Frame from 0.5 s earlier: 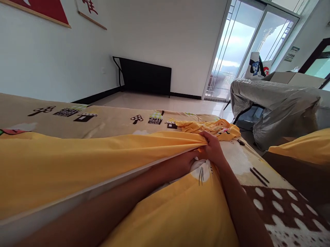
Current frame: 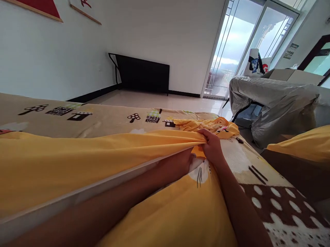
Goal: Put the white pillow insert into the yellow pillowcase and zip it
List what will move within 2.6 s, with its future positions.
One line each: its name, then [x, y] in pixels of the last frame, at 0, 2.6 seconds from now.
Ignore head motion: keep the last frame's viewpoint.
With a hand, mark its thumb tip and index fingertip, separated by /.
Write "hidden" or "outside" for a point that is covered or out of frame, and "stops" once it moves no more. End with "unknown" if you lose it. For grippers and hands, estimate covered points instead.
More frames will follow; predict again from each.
white pillow insert: [72, 201] [65, 210]
left hand: [194, 154]/[199, 144] [195, 154]/[197, 151]

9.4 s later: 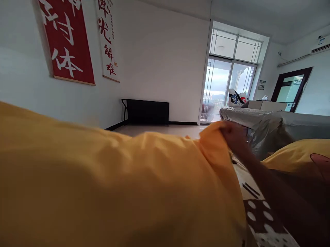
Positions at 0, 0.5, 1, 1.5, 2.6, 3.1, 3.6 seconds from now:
yellow pillowcase: [121, 185] [107, 161] [126, 169] [137, 159] [152, 181] [151, 183] [151, 178]
right hand: [221, 129]/[221, 132] [212, 110]/[212, 114] [211, 127]/[206, 130] [206, 160]/[206, 162] [201, 158]/[201, 167] [195, 175]/[193, 178] [193, 177]/[191, 181]

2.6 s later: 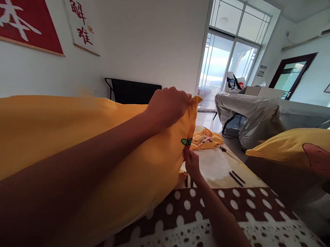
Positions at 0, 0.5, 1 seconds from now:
left hand: [191, 100]/[182, 104] [196, 102]/[191, 99] [202, 90]/[189, 87]
right hand: [185, 149]/[184, 158] [178, 167]/[175, 171] [176, 169]/[173, 173]

